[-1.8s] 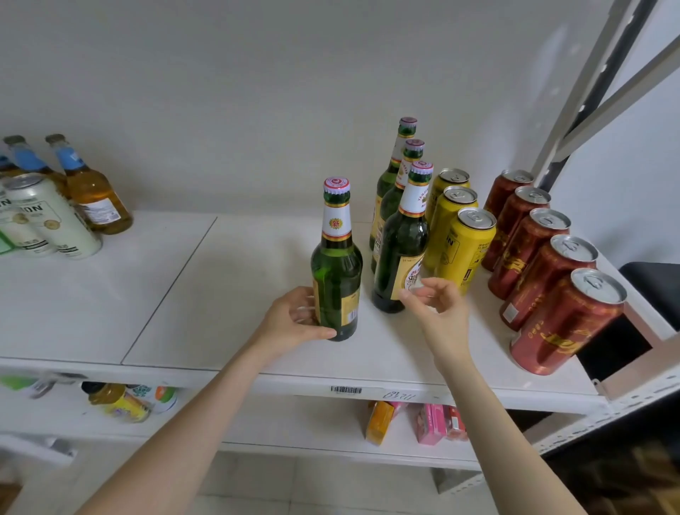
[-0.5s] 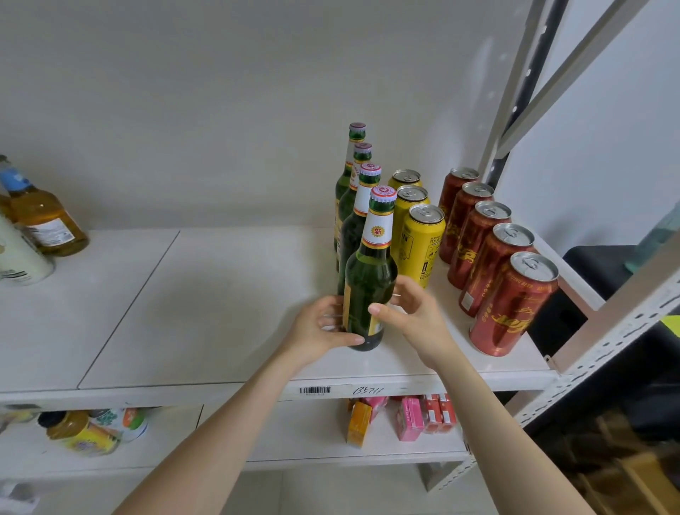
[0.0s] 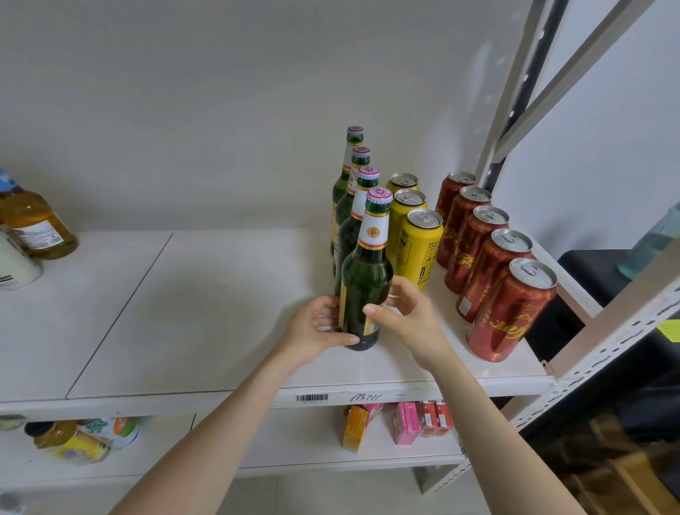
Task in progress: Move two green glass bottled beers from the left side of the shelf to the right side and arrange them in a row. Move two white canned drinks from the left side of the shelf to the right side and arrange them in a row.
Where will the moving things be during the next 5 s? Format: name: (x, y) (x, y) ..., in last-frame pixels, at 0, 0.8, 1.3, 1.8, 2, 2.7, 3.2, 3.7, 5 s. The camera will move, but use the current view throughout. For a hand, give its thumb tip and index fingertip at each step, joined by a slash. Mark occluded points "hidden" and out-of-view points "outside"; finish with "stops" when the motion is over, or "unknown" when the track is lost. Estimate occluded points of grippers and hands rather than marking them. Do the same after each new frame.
tall white beer can: (12, 262) (12, 262) (12, 262) (12, 262) (12, 262) (12, 262) (12, 262) (16, 244) outside
left hand: (357, 341)/(345, 308) (305, 360)/(297, 323) (227, 416)/(216, 356) (50, 438)/(53, 369) outside outside outside outside outside
right hand: (366, 306)/(375, 281) (375, 339)/(402, 306) (318, 414)/(354, 354) (131, 435)/(182, 377) (66, 421)/(121, 364) outside/(1, 295) outside outside/(2, 226) outside

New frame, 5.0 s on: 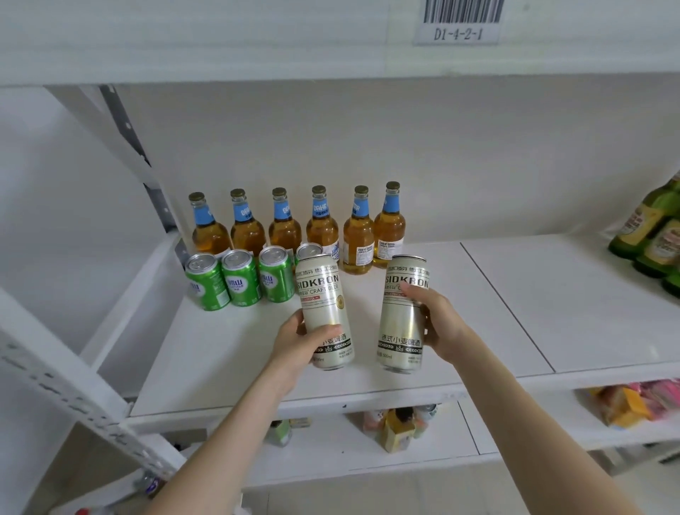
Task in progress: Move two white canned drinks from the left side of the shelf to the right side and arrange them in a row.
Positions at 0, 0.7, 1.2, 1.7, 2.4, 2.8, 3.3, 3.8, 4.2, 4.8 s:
tall white beer can: (324, 312) (464, 350) (620, 346) (679, 286) (659, 266) (613, 244) (596, 241) (592, 247) (584, 248) (631, 256)
tall white beer can: (403, 314) (559, 353) outside outside outside (650, 236) (615, 230) (611, 228) (609, 217) (609, 217)
left hand: (338, 331)/(327, 312) (482, 374)/(453, 341) (636, 372)/(598, 336) outside/(647, 283) outside/(628, 270) (630, 268)/(590, 250) (614, 263)/(575, 245) (609, 271)/(571, 250) (588, 281)/(561, 261) (613, 293)/(596, 271)
right hand: (397, 289)/(394, 293) (551, 326)/(536, 319) outside/(679, 316) outside outside/(677, 242) (640, 227)/(640, 222) (601, 228)/(609, 217) (608, 230)/(609, 219) (627, 251)/(625, 242) (640, 262)/(633, 247)

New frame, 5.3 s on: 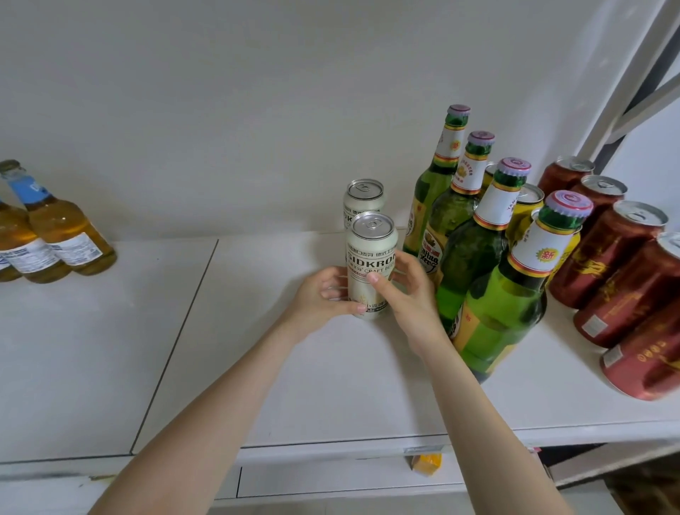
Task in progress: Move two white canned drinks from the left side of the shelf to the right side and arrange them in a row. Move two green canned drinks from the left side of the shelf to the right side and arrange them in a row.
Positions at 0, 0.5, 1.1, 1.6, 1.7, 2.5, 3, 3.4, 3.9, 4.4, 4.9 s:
left hand: (360, 312)/(356, 279) (359, 299)/(354, 268) (356, 300)/(351, 269) (296, 354)/(288, 315) (279, 387)/(272, 339) (2, 507)/outside outside outside outside outside outside
right hand: (368, 274)/(382, 252) (368, 263)/(382, 244) (370, 268)/(388, 251) (368, 353)/(401, 318) (359, 375)/(394, 334) (109, 494)/(165, 426) outside outside outside outside outside

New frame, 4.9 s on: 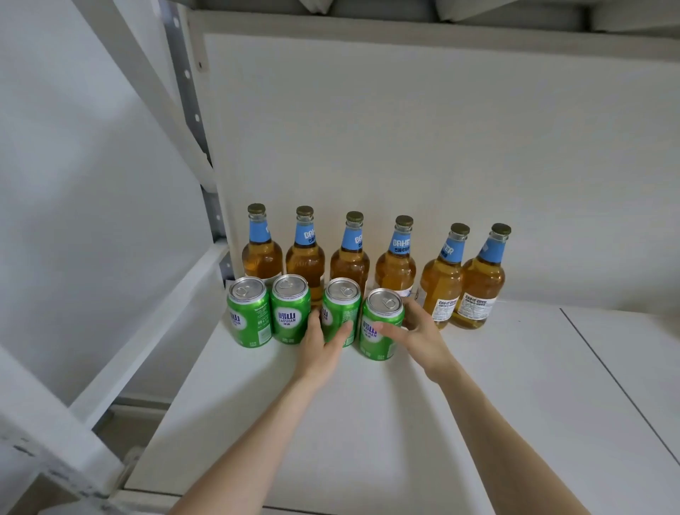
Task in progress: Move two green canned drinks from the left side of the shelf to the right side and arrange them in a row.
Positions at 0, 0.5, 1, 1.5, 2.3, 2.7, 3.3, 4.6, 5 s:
short green beer can: (380, 324) (403, 343) (406, 382) (376, 433) (467, 489) outside outside outside outside
short green beer can: (340, 311) (350, 321) (327, 374) (265, 436) (352, 506) outside outside outside outside
left hand: (349, 321)/(329, 303) (366, 322)/(342, 298) (338, 364)/(331, 349) (283, 410)/(279, 403) (371, 470)/(359, 449) outside/(545, 506) outside outside outside
right hand: (372, 325)/(384, 299) (405, 323)/(407, 315) (408, 353)/(403, 356) (376, 399)/(370, 404) (478, 459)/(461, 459) outside outside outside outside

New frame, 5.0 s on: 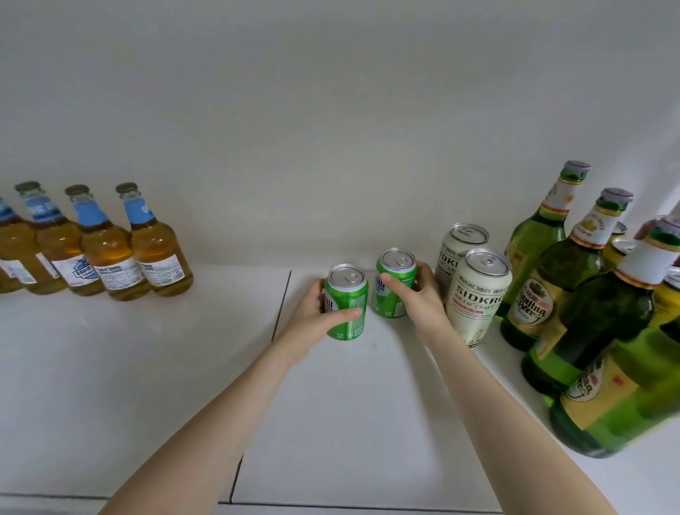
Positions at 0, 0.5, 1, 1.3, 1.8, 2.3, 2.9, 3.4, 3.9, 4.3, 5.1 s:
short green beer can: (345, 303) (345, 303) (387, 343) (404, 342) (401, 315) stops
left hand: (362, 315)/(346, 288) (341, 342)/(332, 307) (376, 382)/(370, 341) (390, 379)/(383, 338) (387, 350)/(383, 314) (386, 345)/(384, 311) (361, 355)/(354, 323) (302, 438)/(303, 380) outside/(176, 453) outside/(4, 452) outside
right hand: (380, 277)/(397, 266) (387, 295)/(406, 281) (392, 346)/(401, 325) (409, 342)/(416, 323) (409, 318)/(413, 303) (408, 313)/(411, 299) (407, 336)/(429, 322) (408, 456)/(445, 408) outside/(347, 485) outside/(172, 456) outside

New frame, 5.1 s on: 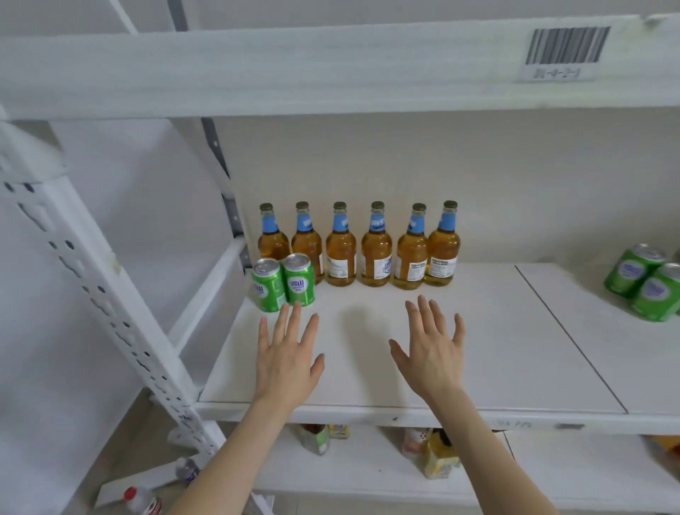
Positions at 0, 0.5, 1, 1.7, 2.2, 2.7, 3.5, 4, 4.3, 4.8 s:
short green beer can: (299, 280) (299, 280) (299, 280) (308, 298) (328, 326) (378, 339) (582, 377) outside outside outside
short green beer can: (269, 285) (269, 285) (271, 286) (270, 304) (269, 326) (315, 338) (499, 374) (613, 343) outside outside
left hand: (321, 356)/(310, 317) (264, 317)/(247, 282) (278, 297)/(263, 276) (281, 313)/(269, 295) (278, 328)/(273, 319) (325, 341)/(316, 329) (520, 383)/(488, 361) (637, 349)/(599, 331) outside outside
right hand: (390, 335)/(410, 300) (310, 301)/(329, 270) (291, 283)/(309, 262) (303, 289)/(314, 278) (324, 308)/(331, 311) (375, 318)/(380, 323) (581, 354)/(574, 353) outside outside outside

